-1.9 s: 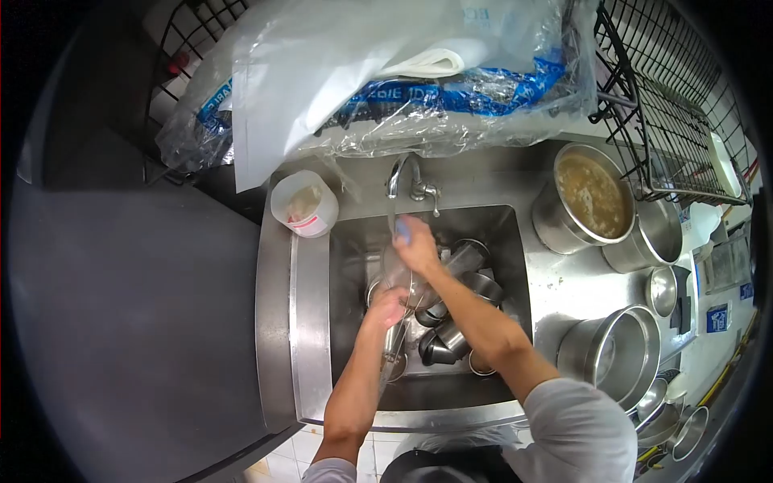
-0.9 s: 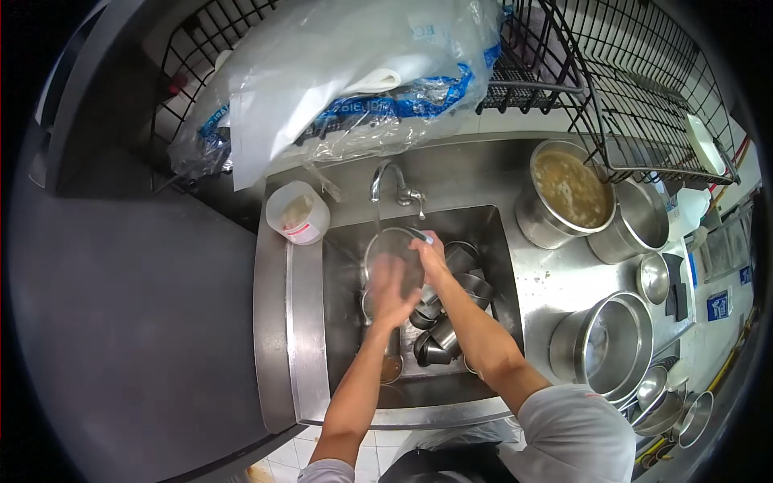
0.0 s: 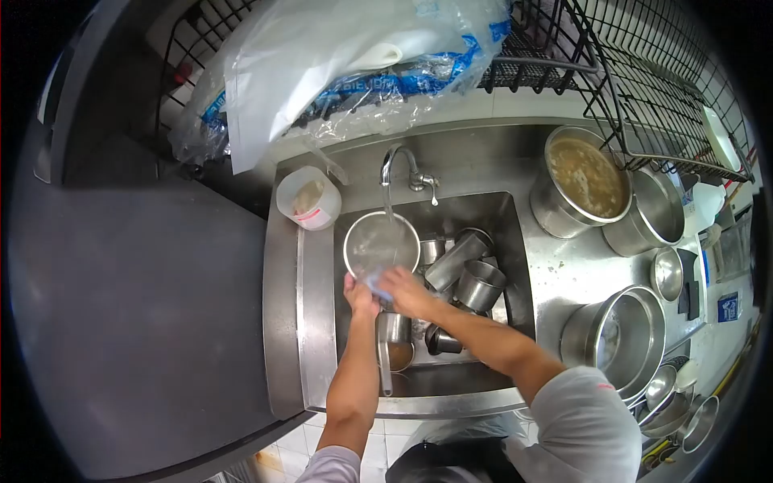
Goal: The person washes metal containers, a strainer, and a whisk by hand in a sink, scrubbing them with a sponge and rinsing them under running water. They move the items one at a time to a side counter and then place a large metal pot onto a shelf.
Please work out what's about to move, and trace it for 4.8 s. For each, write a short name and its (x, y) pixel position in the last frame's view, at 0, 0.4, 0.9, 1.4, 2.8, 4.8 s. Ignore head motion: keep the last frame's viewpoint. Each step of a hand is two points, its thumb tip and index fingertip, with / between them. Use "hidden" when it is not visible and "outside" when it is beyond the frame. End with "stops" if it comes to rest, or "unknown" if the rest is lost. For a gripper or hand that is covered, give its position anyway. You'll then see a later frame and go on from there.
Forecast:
long-handled mesh strainer: (382, 248) (406, 258) (402, 246) (433, 221) (302, 188) (669, 402)
blue and green sponge: (378, 286) (385, 264) (397, 289) (625, 330) (617, 364) hidden
left hand: (366, 274)/(361, 264) (384, 278)/(378, 258) (377, 259)/(371, 243) (404, 207)/(408, 200) (320, 184)/(332, 184) (410, 374)/(410, 378)
right hand: (395, 297)/(377, 283) (391, 275)/(379, 262) (410, 302)/(391, 286) (623, 349)/(631, 324) (427, 285)/(437, 275) (618, 406)/(617, 406)

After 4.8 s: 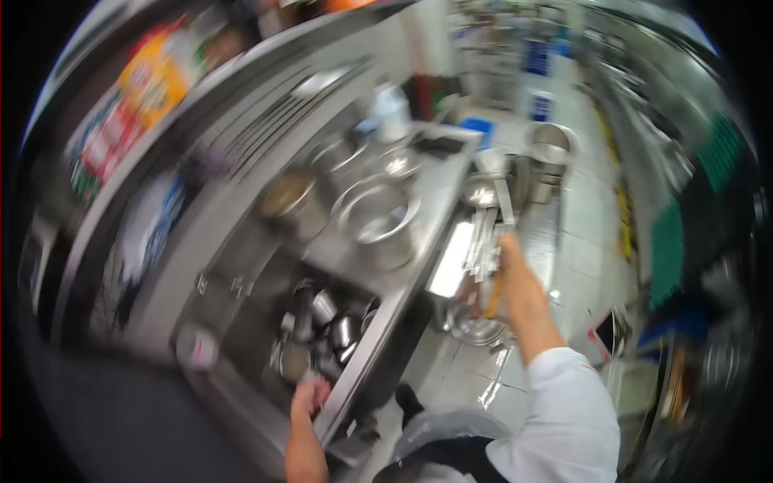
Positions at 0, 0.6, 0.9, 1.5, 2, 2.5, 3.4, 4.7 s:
blue and green sponge: hidden hidden hidden hidden (344, 197) (390, 233) (387, 225) (242, 342)
round steel container: (324, 307) (324, 307) (322, 302) (277, 326) (263, 322) (253, 324) (285, 340) (246, 333)
left hand: (318, 376)/(322, 379) (260, 305)/(262, 310) (317, 302)/(313, 298) (251, 330)/(261, 326) (268, 332)/(267, 335) (260, 324)/(254, 323) (285, 347)/(283, 346) (227, 335)/(228, 330)
right hand: (491, 238)/(493, 239) (380, 244)/(380, 237) (400, 237)/(397, 227) (371, 256)/(373, 253) (335, 194)/(328, 188) (399, 250)/(391, 246) (376, 231)/(371, 225) (241, 347)/(230, 332)

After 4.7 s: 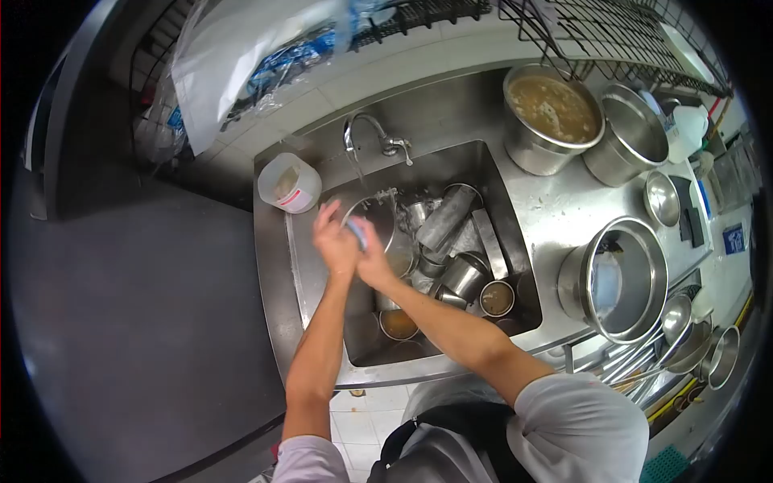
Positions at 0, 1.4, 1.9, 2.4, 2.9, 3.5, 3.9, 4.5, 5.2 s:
blue and green sponge: (356, 233) hidden hidden (426, 252) (459, 253) (516, 254) (567, 255) hidden hidden
round steel container: (370, 226) (403, 219) (366, 218) (394, 223) (380, 225) (369, 220) (389, 214) (387, 207) (365, 200)
left hand: (345, 230)/(350, 224) (374, 218)/(373, 217) (342, 227)/(367, 226) (364, 229)/(373, 222) (348, 215)/(355, 215) (356, 216)/(365, 211) (394, 233)/(390, 221) (364, 194)/(371, 194) (386, 291)/(377, 290)
right hand: (354, 252)/(352, 224) (389, 257)/(383, 241) (372, 206)/(376, 200) (424, 218)/(422, 221) (392, 197)/(384, 202) (367, 222)/(371, 202) (572, 299)/(591, 271) (541, 259)/(542, 248) (368, 218)/(370, 210)

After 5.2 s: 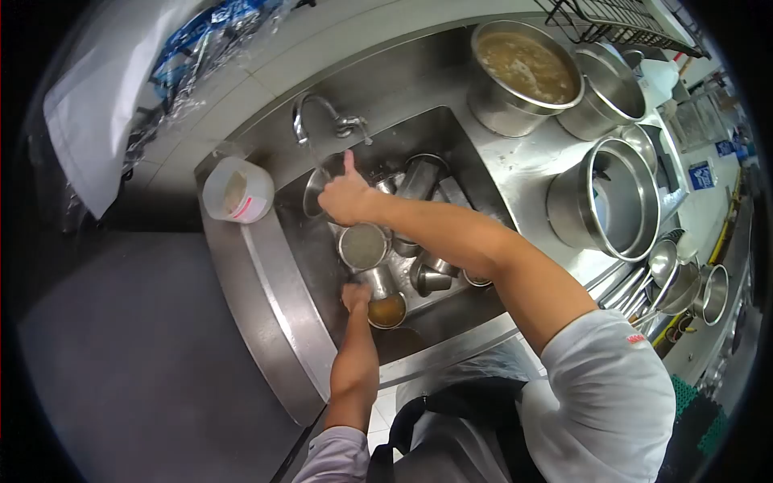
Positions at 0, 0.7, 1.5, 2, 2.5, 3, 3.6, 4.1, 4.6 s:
blue and green sponge: hidden (589, 199) (589, 199) (589, 199) (573, 190) (549, 177) hidden hidden hidden
round steel container: (327, 194) (449, 208) (658, 364) (661, 335) hidden hidden hidden hidden hidden
round steel container: (376, 283) (367, 287) (376, 196) (354, 186) (360, 192) (380, 213) (346, 220) (375, 202) (353, 206)
left hand: (365, 283)/(356, 284) (361, 290)/(366, 289) (373, 193)/(367, 190) (364, 205)/(356, 202) (340, 186)/(343, 186) (383, 234)/(380, 232) (336, 215)/(328, 192) (333, 201)/(347, 199) (326, 220)/(336, 206)
right hand: (336, 214)/(335, 204) (495, 220)/(477, 206) (653, 386)/(655, 384) (672, 333)/(678, 324) (575, 196)/(580, 183) (559, 203)/(544, 161) (342, 212)/(338, 204) (357, 238)/(348, 220) (376, 204)/(373, 203)

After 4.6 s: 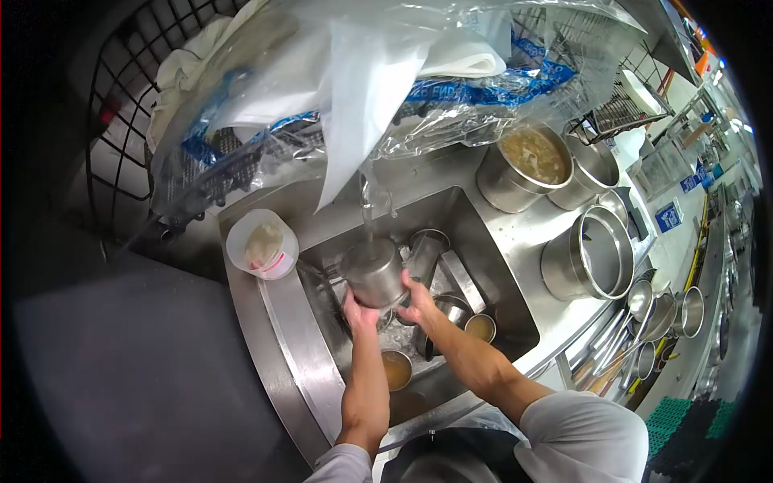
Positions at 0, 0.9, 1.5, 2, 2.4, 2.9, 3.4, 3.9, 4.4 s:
blue and green sponge: hidden hidden (433, 283) (524, 273) (592, 264) stops
round steel container: (376, 273) (369, 292) (382, 275) (387, 261) (365, 282) (370, 263) (444, 357) (584, 369) (668, 363)
round steel container: (372, 312) (372, 312) (372, 312) (372, 312) (372, 312) (369, 313) (367, 305) (375, 251) (398, 250)
left hand: (348, 285)/(358, 272) (338, 287)/(351, 279) (393, 290)/(388, 285) (388, 272)/(387, 267) (343, 287)/(353, 277) (384, 326)/(377, 321) (357, 295)/(356, 297) (356, 250)/(366, 255) (413, 279)/(402, 271)
right hand: (403, 271)/(397, 271) (391, 255)/(379, 260) (427, 294)/(439, 275) (598, 255)/(608, 239) (402, 270)/(402, 270) (370, 283)/(370, 279) (462, 347)/(461, 345) (611, 354)/(601, 346) (658, 367)/(659, 364)

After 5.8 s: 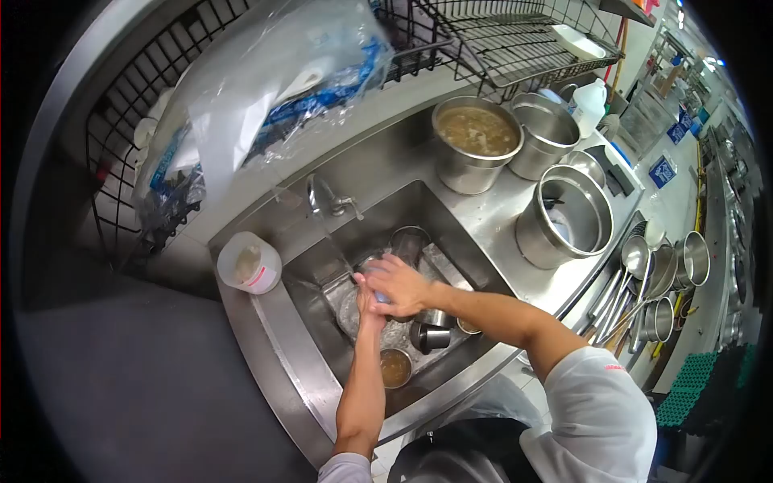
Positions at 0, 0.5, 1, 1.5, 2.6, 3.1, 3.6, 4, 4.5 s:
blue and green sponge: (382, 293) (387, 259) (388, 251) hidden (345, 298) hidden hidden hidden (501, 230)
round steel container: (377, 280) (376, 294) (377, 282) (372, 278) (355, 286) (356, 286) (350, 251) (344, 267) (352, 265)
left hand: (358, 274)/(378, 270) (345, 296)/(356, 287) (392, 296)/(388, 293) (358, 298)/(362, 285) (335, 294)/(349, 290) (332, 287)/(344, 285) (310, 261)/(335, 258) (315, 275)/(328, 265) (361, 275)/(357, 268)
right hand: (379, 300)/(373, 282) (384, 257)/(373, 254) (382, 255)/(393, 237) (387, 308)/(375, 300) (352, 302)/(353, 297) (366, 298)/(361, 293) (337, 275)/(337, 263) (371, 256)/(371, 265) (509, 250)/(503, 219)

